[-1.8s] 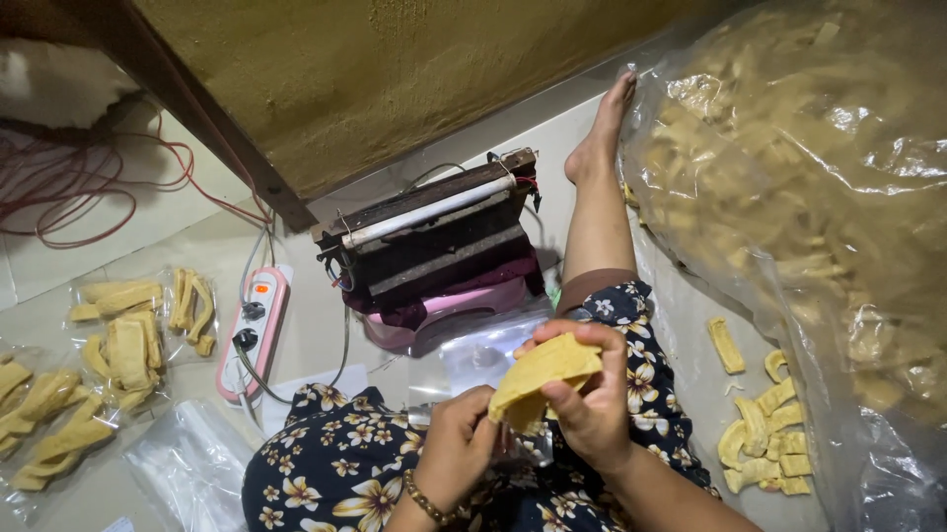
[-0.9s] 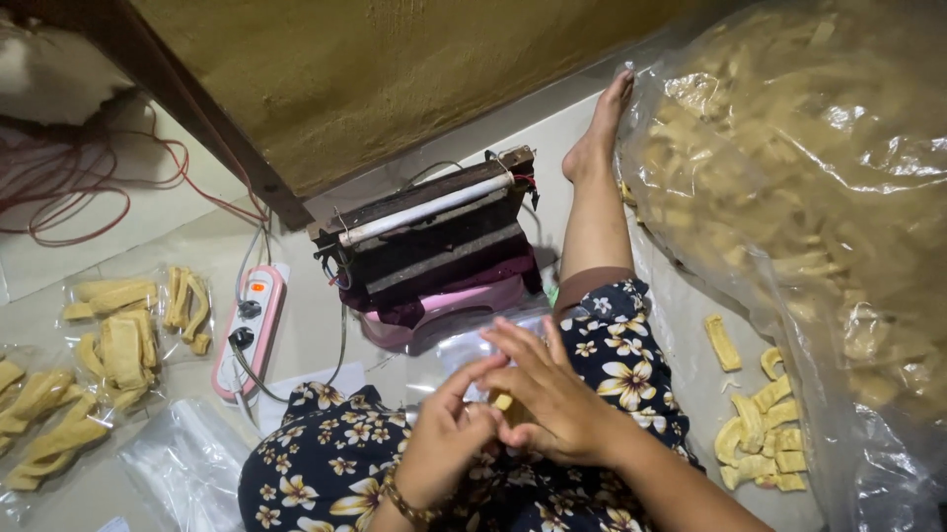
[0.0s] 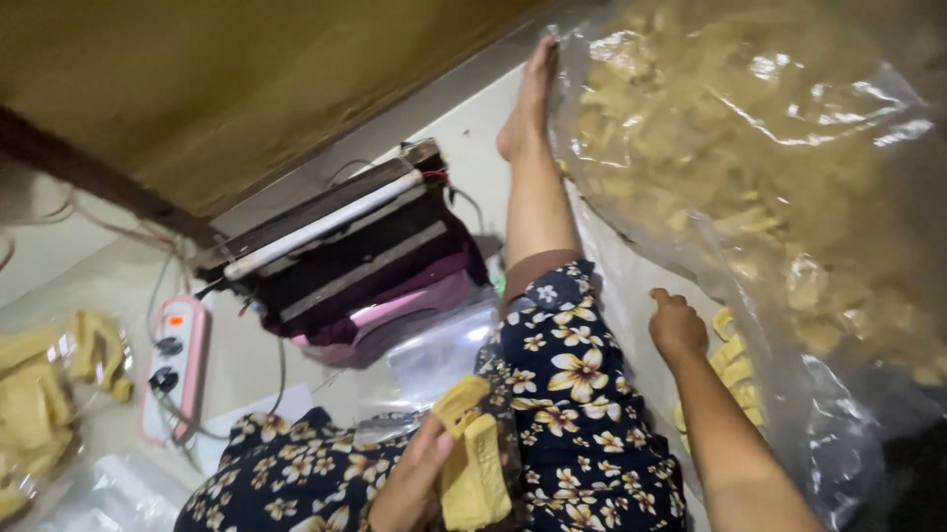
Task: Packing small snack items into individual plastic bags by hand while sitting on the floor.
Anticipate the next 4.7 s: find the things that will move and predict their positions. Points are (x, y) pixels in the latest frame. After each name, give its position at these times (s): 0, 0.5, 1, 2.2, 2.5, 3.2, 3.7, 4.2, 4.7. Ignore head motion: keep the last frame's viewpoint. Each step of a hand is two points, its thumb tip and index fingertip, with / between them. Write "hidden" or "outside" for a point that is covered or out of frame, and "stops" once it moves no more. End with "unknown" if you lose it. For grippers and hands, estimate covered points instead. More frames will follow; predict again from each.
small clear plastic bag: (476, 458) (504, 452) (473, 475) (455, 486) (455, 476) (450, 463) (432, 372) (404, 325) (402, 332)
handful of yellow snack strips: (473, 465) (491, 465) (467, 496) hidden hidden hidden hidden hidden hidden
long yellow snack strip: (613, 348) (524, 377) (476, 445) hidden hidden hidden hidden hidden hidden
left hand: (455, 435)/(472, 400) (508, 482)/(499, 407) (487, 472)/(483, 418) (452, 523)/(460, 434) (444, 521)/(454, 434) (400, 472)/(396, 463) (391, 389)/(390, 388) (330, 280)/(334, 279) (330, 287)/(334, 284)
right hand: (663, 309)/(656, 291) (553, 358)/(563, 321) (487, 442)/(483, 439) (533, 448)/(505, 411) (510, 442)/(506, 438) (520, 436)/(509, 436) (465, 347)/(451, 345) (410, 238)/(411, 238) (416, 244)/(416, 243)

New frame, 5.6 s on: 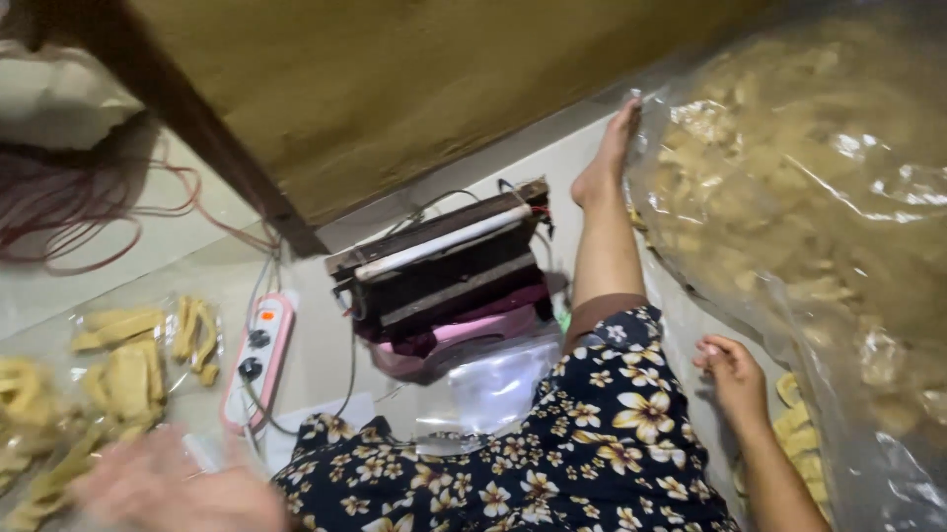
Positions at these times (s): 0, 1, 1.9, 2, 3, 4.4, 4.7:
small clear plastic bag: hidden (448, 381) (581, 450) (601, 461) (552, 459) (478, 471) (486, 466)
handful of yellow snack strips: hidden hidden hidden hidden (689, 406) (580, 445) (558, 446)
left hand: (223, 425)/(132, 448) (437, 372)/(433, 355) (583, 472)/(574, 463) (591, 485)/(591, 462) (548, 410)/(552, 411) (476, 438)/(472, 413) (477, 442)/(488, 415)
right hand: (714, 352)/(708, 340) (704, 393)/(736, 360) (746, 369)/(743, 373) (734, 354)/(736, 366) (710, 422)/(690, 365) (594, 457)/(582, 411) (563, 454)/(548, 417)

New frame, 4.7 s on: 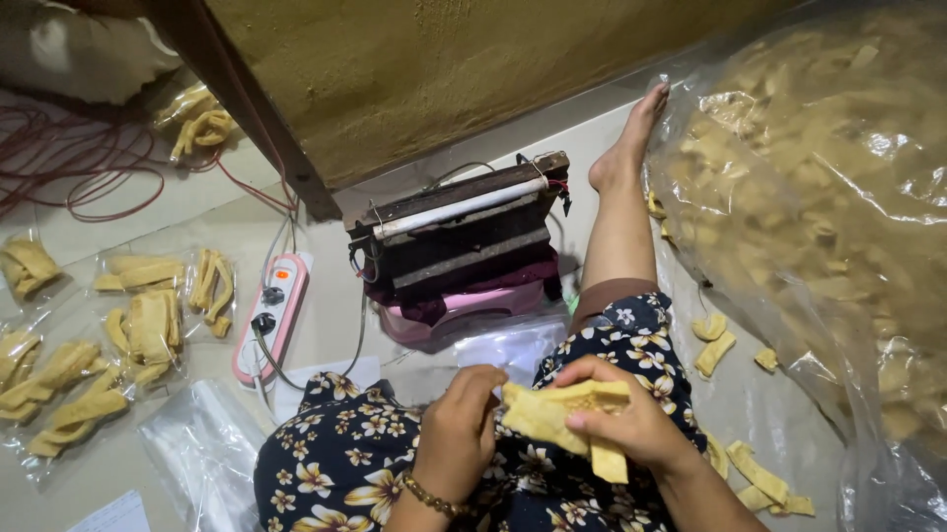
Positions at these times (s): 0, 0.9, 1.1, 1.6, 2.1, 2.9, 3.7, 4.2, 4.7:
small clear plastic bag: (499, 429) (528, 430) (525, 400) (529, 406) (541, 438) (583, 467) (537, 437) (572, 419) (559, 432)
handful of yellow snack strips: (570, 418) (544, 411) (573, 386) (532, 380) (544, 419) (585, 479) (543, 449) (560, 424) hidden
curved yellow snack piece: (709, 327) (709, 327) (709, 327) (709, 327) (709, 327) (709, 327) (700, 326) (612, 398) hidden
left hand: (491, 406)/(505, 380) (514, 418)/(527, 364) (512, 416)/(524, 369) (519, 409)/(531, 350) (522, 470)/(531, 427) (577, 484)/(590, 447) (548, 473)/(540, 411) (564, 453)/(561, 383) (553, 479)/(561, 402)
right hand: (574, 427)/(562, 390) (588, 429)/(524, 372) (604, 381)/(587, 333) (537, 419)/(518, 385) (587, 377)/(600, 356) (596, 432)/(589, 431) (706, 322)/(703, 328) (640, 409)/(623, 404) (621, 419)/(602, 387)

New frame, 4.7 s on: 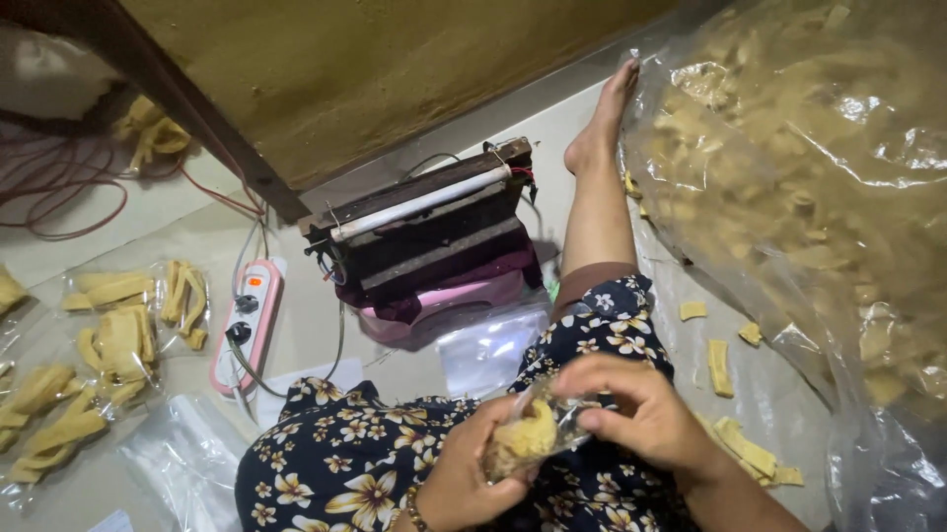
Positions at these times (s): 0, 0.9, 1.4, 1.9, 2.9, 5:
small clear plastic bag: (528, 432) (502, 433) (489, 313) (457, 295) (463, 395) hidden
left hand: (526, 478)/(530, 401) (455, 431)/(467, 409) (438, 313)/(440, 315) (400, 250)/(403, 249) (407, 375)/(412, 368) unknown
right hand: (586, 415)/(567, 384) (574, 411)/(557, 406) (512, 279)/(504, 277) (476, 224)/(476, 225) (547, 311)/(534, 317) (615, 55)/(617, 64)

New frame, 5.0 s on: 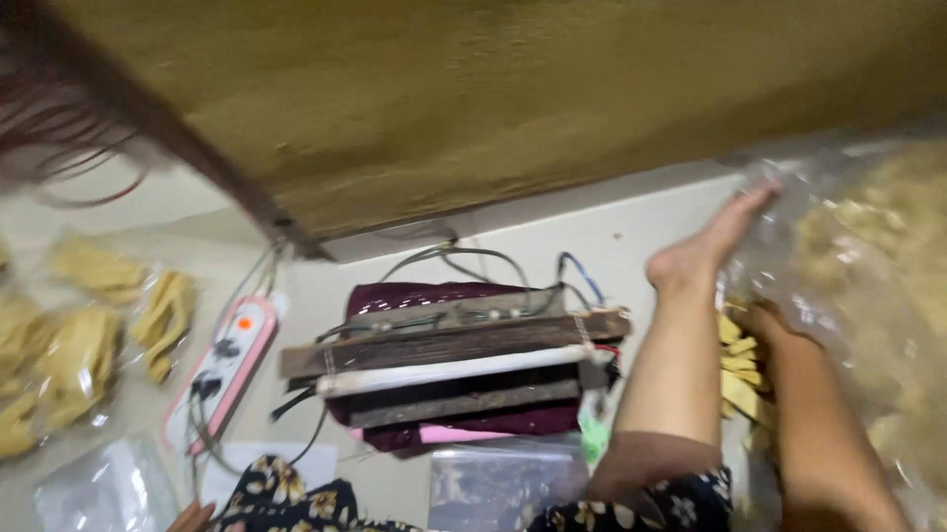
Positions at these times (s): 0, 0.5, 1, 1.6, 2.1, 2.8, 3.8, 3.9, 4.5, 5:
pile of yellow snack strips: (743, 369) (764, 463) (725, 461) outside outside stops
small clear plastic bag: hidden hidden hidden hidden (464, 460) (443, 524) outside outside outside outside
right hand: (780, 198)/(763, 191) (837, 180)/(809, 194) (809, 184)/(790, 187) (809, 191)/(790, 184) (816, 208)/(796, 195) (808, 208)/(792, 197) (811, 211)/(792, 199) (810, 213)/(793, 200) (807, 217)/(797, 201) (795, 219)/(788, 198)

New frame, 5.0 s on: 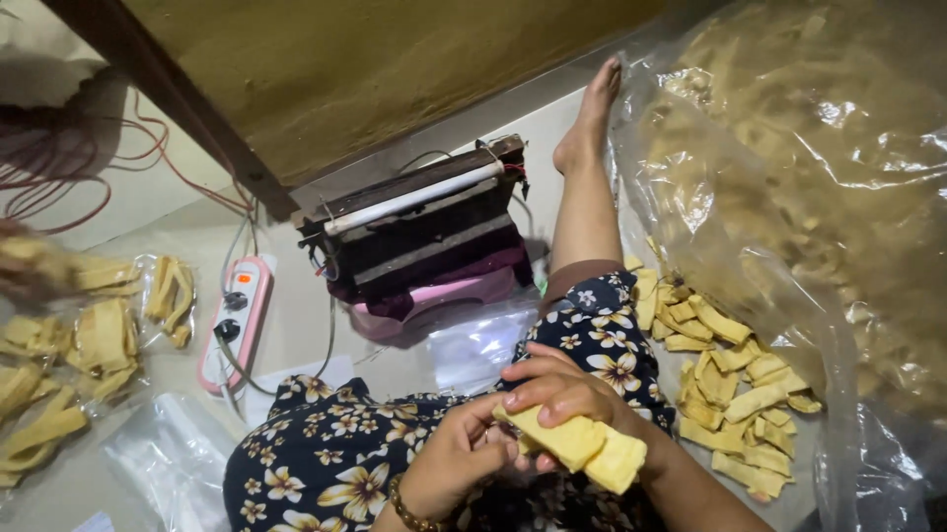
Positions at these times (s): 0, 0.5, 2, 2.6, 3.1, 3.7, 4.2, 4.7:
small clear plastic bag: (511, 440) (502, 453) (526, 446) (506, 440) (488, 446) (508, 440) (474, 437) (530, 427)
handful of yellow snack strips: (577, 440) (553, 436) (525, 441) (505, 456) (495, 463) (509, 464) (480, 441) (518, 429)
left hand: (514, 454)/(532, 409) (510, 459)/(528, 407) (524, 459)/(523, 418) (505, 458)/(516, 421) (480, 441)/(494, 431) (510, 473)/(517, 437) (468, 435)/(471, 397) (535, 446)/(521, 373)
right hand: (617, 65)/(621, 64) (531, 470)/(509, 421) (552, 415)/(547, 418) (689, 337)/(683, 314) (714, 330)/(718, 325) (698, 313)/(702, 304) (644, 288)/(633, 269) (578, 380)/(560, 384)

